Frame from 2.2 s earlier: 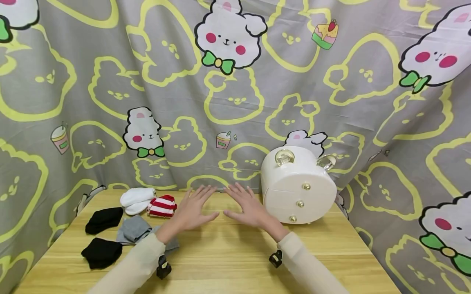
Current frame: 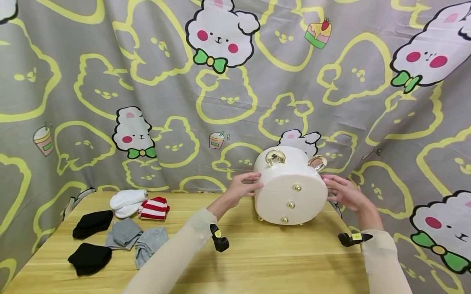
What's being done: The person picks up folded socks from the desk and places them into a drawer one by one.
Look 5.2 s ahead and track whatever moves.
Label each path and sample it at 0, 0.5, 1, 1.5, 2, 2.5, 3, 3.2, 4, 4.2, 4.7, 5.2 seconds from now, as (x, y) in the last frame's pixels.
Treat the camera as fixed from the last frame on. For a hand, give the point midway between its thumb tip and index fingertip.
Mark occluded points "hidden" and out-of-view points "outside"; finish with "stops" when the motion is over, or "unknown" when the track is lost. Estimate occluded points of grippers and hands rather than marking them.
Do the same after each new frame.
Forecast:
white round drawer cabinet with gold ears: (290, 185) (278, 186) (255, 186) (235, 185) (223, 185) stops
white drawer with gold knob: (296, 185) (282, 187) (258, 186) (237, 185) (225, 184) stops
left hand: (262, 180) (248, 181) (223, 181) (201, 181) (189, 180) (188, 180) (189, 181) (190, 181) (209, 183) (224, 193) (226, 198) (227, 189)
right hand: (326, 181) (313, 182) (289, 181) (268, 180) (256, 179) (256, 179) (256, 175) (256, 169) (252, 167) stops

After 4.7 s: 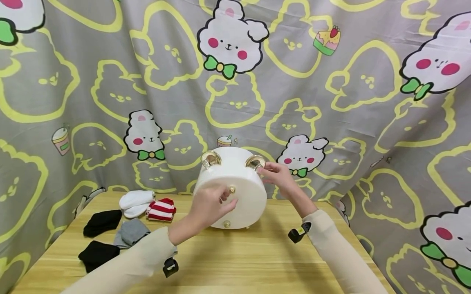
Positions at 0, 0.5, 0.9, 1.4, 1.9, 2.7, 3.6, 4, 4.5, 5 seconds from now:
white drawer with gold knob: (232, 187) (232, 187) (233, 189) (232, 191) (232, 194) (231, 197) (232, 198) (231, 200) stops
left hand: (233, 200) (234, 192) (235, 193) (234, 196) (234, 202) (234, 209) (233, 210) (233, 216) (234, 221) (223, 226)

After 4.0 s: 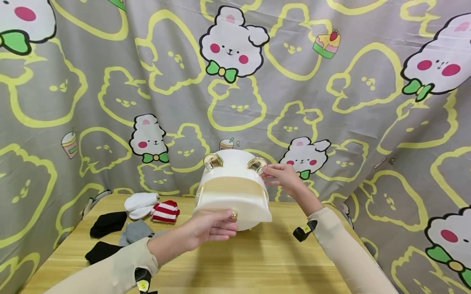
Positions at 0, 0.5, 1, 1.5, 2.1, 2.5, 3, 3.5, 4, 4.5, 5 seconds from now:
folded gray socks: (166, 243) (166, 243) (166, 243) (166, 243) (166, 243) (166, 243) (165, 241) (166, 242) (169, 240) (170, 224) (168, 184)
left hand: (235, 217) (235, 222) (224, 226) (185, 192) (179, 227) (174, 237) (170, 243) (166, 242) (172, 238) (168, 220) (160, 180)

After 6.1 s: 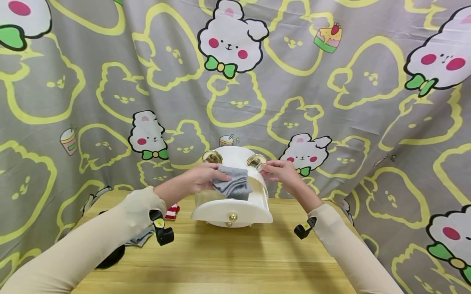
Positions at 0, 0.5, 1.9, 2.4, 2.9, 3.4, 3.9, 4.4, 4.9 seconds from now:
folded gray socks: (233, 182) (240, 187) (250, 191) (247, 193) stops
left hand: (230, 176) (237, 186) (243, 188) (235, 188) (228, 182) (220, 174) (165, 181) (137, 206) (134, 218)

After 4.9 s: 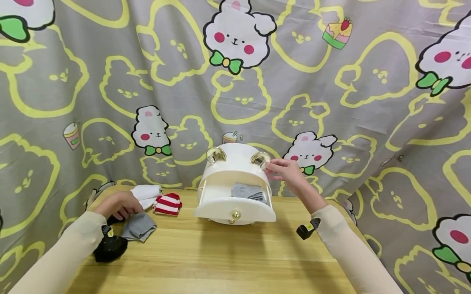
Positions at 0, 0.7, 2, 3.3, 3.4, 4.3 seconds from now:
folded gray socks: (139, 227) (140, 228) (143, 227) (165, 185) (169, 181) (205, 182)
left hand: (137, 214) (138, 219) (141, 217) (157, 173) (161, 171) (198, 174)

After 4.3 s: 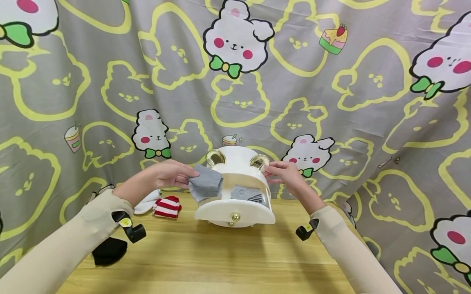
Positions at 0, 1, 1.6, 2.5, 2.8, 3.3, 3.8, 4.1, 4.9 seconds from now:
folded gray socks: (205, 183) (220, 190) stops
left hand: (198, 176) (213, 189) (215, 189) (212, 191) (210, 193) (225, 177) (240, 200) (232, 205) (235, 219)

